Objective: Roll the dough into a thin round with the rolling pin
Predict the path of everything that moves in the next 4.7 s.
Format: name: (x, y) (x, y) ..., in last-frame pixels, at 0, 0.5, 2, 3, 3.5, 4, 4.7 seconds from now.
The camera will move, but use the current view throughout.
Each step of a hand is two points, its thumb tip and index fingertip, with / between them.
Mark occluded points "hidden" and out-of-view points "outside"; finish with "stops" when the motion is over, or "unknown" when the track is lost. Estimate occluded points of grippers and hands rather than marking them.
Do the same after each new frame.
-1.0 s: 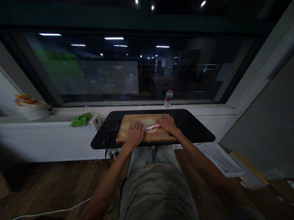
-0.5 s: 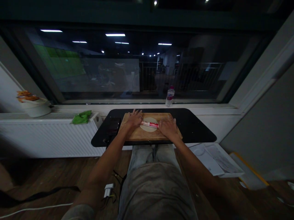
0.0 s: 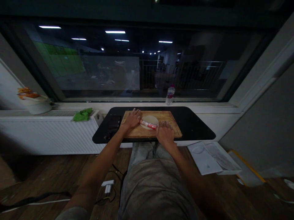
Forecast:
wooden rolling pin with red and white label: (149, 125) (147, 125) (147, 125) (148, 120) (148, 118) (147, 117) (152, 108)
right hand: (158, 125)/(162, 121) (156, 127)/(161, 121) (156, 125)/(160, 120) (157, 114)/(156, 114) (157, 110)/(157, 111) (155, 119)/(152, 116) (159, 113)/(157, 109)

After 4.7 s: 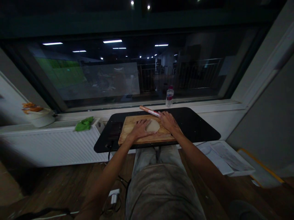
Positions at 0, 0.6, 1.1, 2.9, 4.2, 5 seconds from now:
wooden rolling pin with red and white label: (152, 112) (151, 111) (149, 114) (151, 125) (151, 130) (151, 132)
left hand: (154, 133)/(151, 120) (152, 130)/(146, 118) (152, 129)/(146, 117) unknown
right hand: (159, 116)/(157, 112) (159, 117)/(157, 112) (159, 118)/(156, 113) (159, 121)/(157, 119) (161, 127)/(159, 122) (162, 132)/(159, 127)

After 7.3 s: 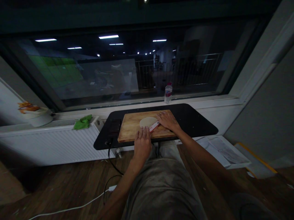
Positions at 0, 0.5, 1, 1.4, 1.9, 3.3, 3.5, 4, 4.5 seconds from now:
left hand: (147, 137)/(148, 127) (145, 129)/(144, 123) (143, 127)/(143, 124) (149, 135)/(151, 127) (152, 138)/(153, 128) (148, 135)/(149, 128) (149, 137)/(151, 129) (151, 139)/(152, 129) (146, 136)/(145, 129)
right hand: (158, 117)/(157, 116) (154, 115)/(152, 113) (151, 115)/(149, 111) (155, 116)/(152, 113) (154, 116)/(151, 113) (149, 116)/(147, 111) (152, 116)/(150, 111) (153, 116)/(151, 112) unknown

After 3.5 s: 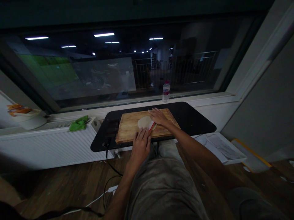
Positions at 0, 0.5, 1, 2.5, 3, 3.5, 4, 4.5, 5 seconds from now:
wooden rolling pin with red and white label: (151, 127) (151, 126) (146, 127) (146, 120) (146, 121) (147, 124) (148, 125) (149, 127) (149, 128)
left hand: (148, 137)/(150, 128) (150, 139)/(151, 128) (145, 136)/(144, 129) (137, 119)/(139, 116) (139, 121)/(139, 116) (138, 122)/(138, 121) (139, 126)/(140, 122) (140, 131)/(142, 125) (140, 134)/(142, 126)

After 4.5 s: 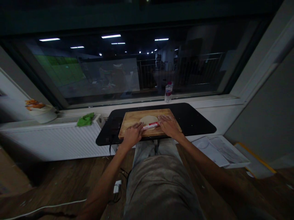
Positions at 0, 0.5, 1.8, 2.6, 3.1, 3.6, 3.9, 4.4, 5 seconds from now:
wooden rolling pin with red and white label: (150, 126) (151, 126) (151, 127) (146, 123) (149, 124) (153, 124) (153, 124) (148, 120) (148, 121)
left hand: (142, 129)/(144, 123) (142, 131)/(144, 125) (145, 133)/(145, 127) (140, 124)/(141, 120) (145, 133)/(149, 124) (158, 140)/(159, 127) (152, 140)/(158, 126) (137, 121)/(138, 120) (139, 120)/(141, 118)
right hand: (160, 121)/(157, 117) (160, 122)/(157, 118) (156, 119)/(154, 115) (148, 114)/(146, 111) (144, 113)/(144, 109) (147, 115)/(146, 110) (149, 116)/(147, 112) (155, 116)/(153, 112) unknown

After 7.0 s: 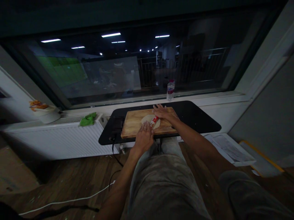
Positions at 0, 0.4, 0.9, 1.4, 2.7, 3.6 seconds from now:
wooden rolling pin with red and white label: (153, 122) (154, 122) (152, 121) (152, 106) (148, 116) (149, 117)
left hand: (151, 130)/(150, 122) (156, 131)/(153, 123) (144, 124)/(146, 120) (153, 125)/(144, 116) (138, 111)/(139, 110) unknown
right hand: (152, 110)/(153, 106) (153, 111)/(151, 107) (158, 114)/(155, 112) (162, 112)/(160, 109) (157, 114)/(155, 114) (155, 116)/(156, 108)

